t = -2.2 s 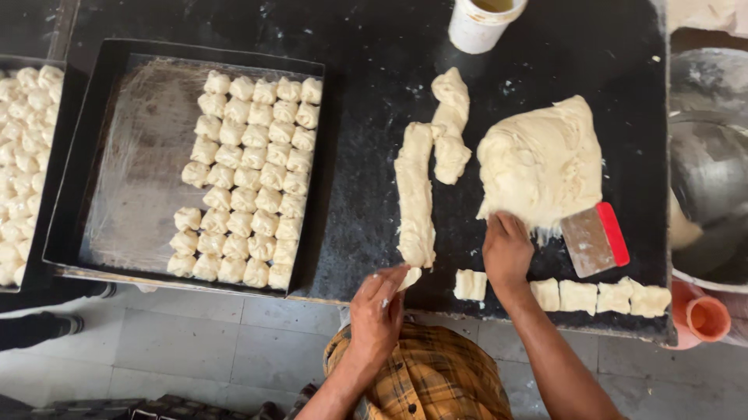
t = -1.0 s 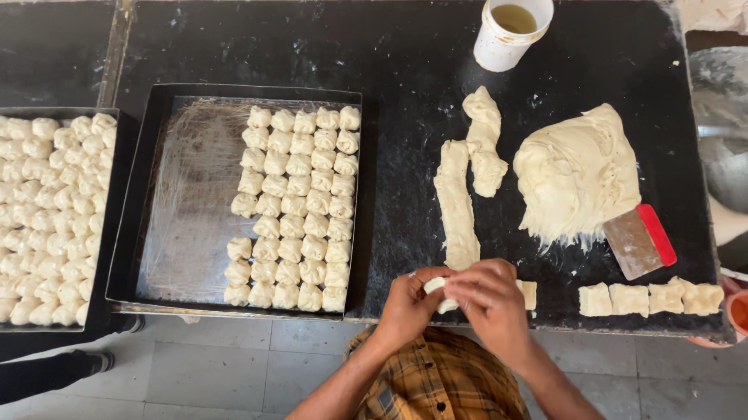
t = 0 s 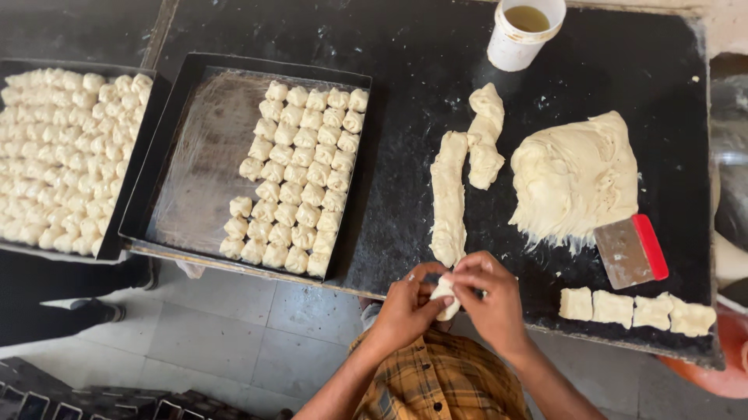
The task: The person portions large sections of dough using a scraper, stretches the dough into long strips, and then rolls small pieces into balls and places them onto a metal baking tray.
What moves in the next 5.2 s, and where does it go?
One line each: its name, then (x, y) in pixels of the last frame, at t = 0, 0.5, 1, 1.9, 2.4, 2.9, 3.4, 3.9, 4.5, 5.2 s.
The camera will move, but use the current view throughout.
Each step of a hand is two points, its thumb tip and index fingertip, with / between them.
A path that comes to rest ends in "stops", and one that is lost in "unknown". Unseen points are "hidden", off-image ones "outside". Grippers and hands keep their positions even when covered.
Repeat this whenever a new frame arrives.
small dough piece: (445, 297) (468, 292) (365, 238) (288, 193) (252, 172) stops
small dough piece: (575, 303) (575, 303) (575, 303) (575, 303) (569, 296) (525, 306) (510, 283) (470, 269) (426, 258) (422, 243)
left hand: (447, 299)/(444, 277) (459, 294)/(471, 278) (346, 252)/(344, 231) (270, 216)/(249, 199) (463, 281)/(474, 269) (527, 313)/(523, 280) (485, 278)/(507, 279) (477, 270)/(484, 254) (428, 261)/(427, 240) (418, 243)/(420, 223)
right hand: (453, 288)/(445, 277) (467, 293)/(470, 259) (372, 240)/(363, 229) (460, 189)/(467, 184) (574, 307)/(577, 292) (543, 313)/(539, 290) (496, 312)/(499, 289) (491, 280)/(484, 261) (515, 204)/(516, 202) (441, 249)/(437, 238)

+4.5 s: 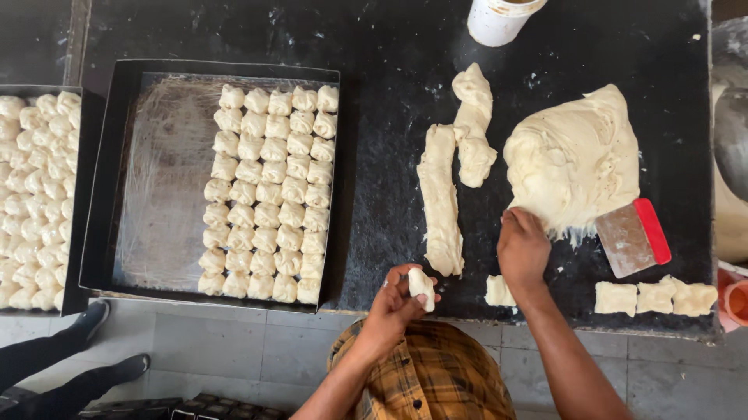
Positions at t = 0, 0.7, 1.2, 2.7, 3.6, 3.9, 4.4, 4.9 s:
small dough piece: (421, 288) (415, 276) (432, 293) (198, 222) (199, 266) stops
small dough piece: (616, 299) (616, 299) (616, 299) (616, 299) (616, 299) (613, 291) (591, 318) (545, 316)
left hand: (424, 295)/(420, 268) (412, 279)/(411, 254) (430, 299)/(418, 256) (253, 293)/(264, 277) (385, 271)/(397, 264) (516, 297)/(526, 295) (610, 320)/(613, 312) (549, 308)/(557, 301)
right hand: (507, 216)/(508, 214) (436, 281)/(431, 271) (431, 287)/(417, 277) (203, 223)/(193, 216) (612, 241)/(610, 227) (633, 295)/(637, 272) (611, 339)/(622, 298) (565, 345)/(563, 316)

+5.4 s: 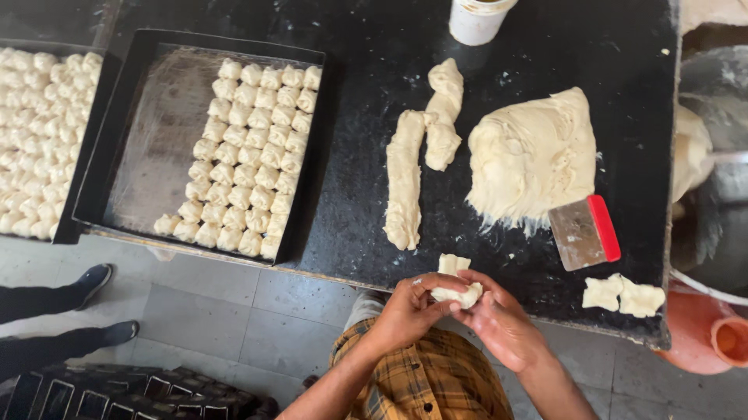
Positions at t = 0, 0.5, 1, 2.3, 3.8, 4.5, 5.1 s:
small dough piece: (457, 294) (417, 276) (342, 245) (179, 201) stops
small dough piece: (602, 293) (602, 293) (602, 293) (602, 293) (504, 286) (391, 245) (323, 229)
left hand: (458, 302)/(465, 285) (410, 273)/(421, 256) (341, 251)/(351, 236) (276, 217)/(288, 213) (492, 271)/(506, 273) (382, 259)/(388, 239) (316, 233)/(330, 218)
right hand: (488, 293)/(461, 274) (417, 303)/(410, 270) (341, 243)/(335, 213) (506, 193)/(509, 178) (490, 304)/(492, 282) (401, 247)/(396, 236) (318, 227)/(322, 197)

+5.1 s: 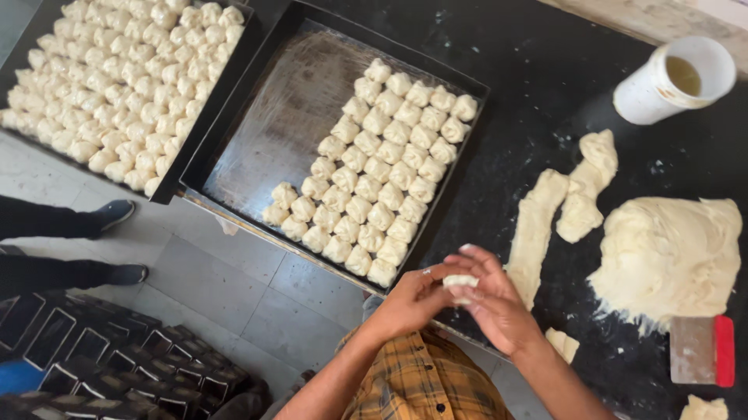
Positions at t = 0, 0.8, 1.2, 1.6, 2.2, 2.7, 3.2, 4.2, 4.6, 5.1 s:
small dough piece: (460, 283) (297, 176) stops
small dough piece: (561, 345) (561, 345) (561, 345) (561, 345) (546, 355) (533, 336) (524, 310) (519, 315) (562, 358) (629, 397)
left hand: (454, 286)/(468, 273) (283, 251)/(283, 238) (323, 235)/(327, 226) (491, 281)/(495, 276) (578, 368)/(576, 355) (559, 345)/(560, 328) (537, 321)/(547, 302) (513, 325)/(523, 315) (573, 380)/(583, 348) (647, 404)/(653, 396)
right hand: (468, 286)/(465, 248) (298, 177)/(290, 159) (417, 180)/(420, 161) (589, 341)/(589, 326) (600, 380)/(608, 364) (622, 323)/(621, 314) (548, 330)/(548, 318) (556, 324)/(542, 295) (588, 359)/(592, 348) outside

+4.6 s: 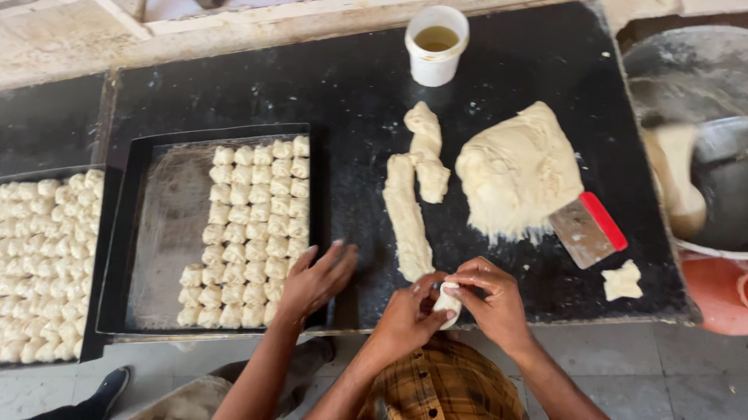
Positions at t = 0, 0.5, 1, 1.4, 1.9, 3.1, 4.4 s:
small dough piece: (448, 303) (516, 303) (572, 323) (555, 321) (472, 300) (188, 245) (188, 245)
small dough piece: (622, 281) (622, 281) (622, 281) (622, 281) (622, 281) (622, 281) (460, 278)
left hand: (442, 317)/(442, 286) (516, 300)/(524, 290) (587, 327)/(586, 310) (573, 328)/(560, 300) (479, 299)/(476, 282) (167, 237)/(152, 232) (475, 279)/(470, 274)
right hand: (451, 292)/(448, 281) (520, 327)/(527, 317) (644, 342)/(599, 301) (564, 329)/(565, 302) (475, 312)/(476, 272) (540, 276)/(548, 261) (486, 224)/(484, 211)

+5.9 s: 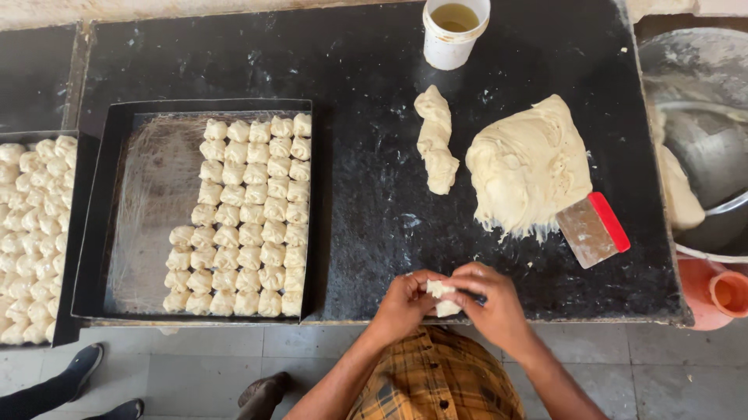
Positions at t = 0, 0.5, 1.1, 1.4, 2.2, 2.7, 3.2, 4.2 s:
small dough piece: (442, 297) (483, 304) (493, 294) (483, 289) (337, 253) (189, 224) (175, 216) (175, 216)
short twisted dough strip: (436, 138) (436, 138) (436, 138) (436, 138) (436, 138) (436, 138) (436, 138) (441, 166)
left hand: (442, 296)/(449, 285) (477, 319)/(481, 300) (496, 305)/(492, 288) (462, 280)/(480, 272) (279, 270)/(297, 241) (203, 296)/(209, 282) (245, 274)/(257, 267) (380, 262)/(411, 240)
right hand: (449, 299)/(444, 282) (493, 308)/(492, 261) (500, 293)/(491, 283) (485, 317)/(483, 286) (343, 261)/(328, 245) (186, 223)/(180, 213) (348, 170)/(346, 162) (459, 174)/(438, 155)

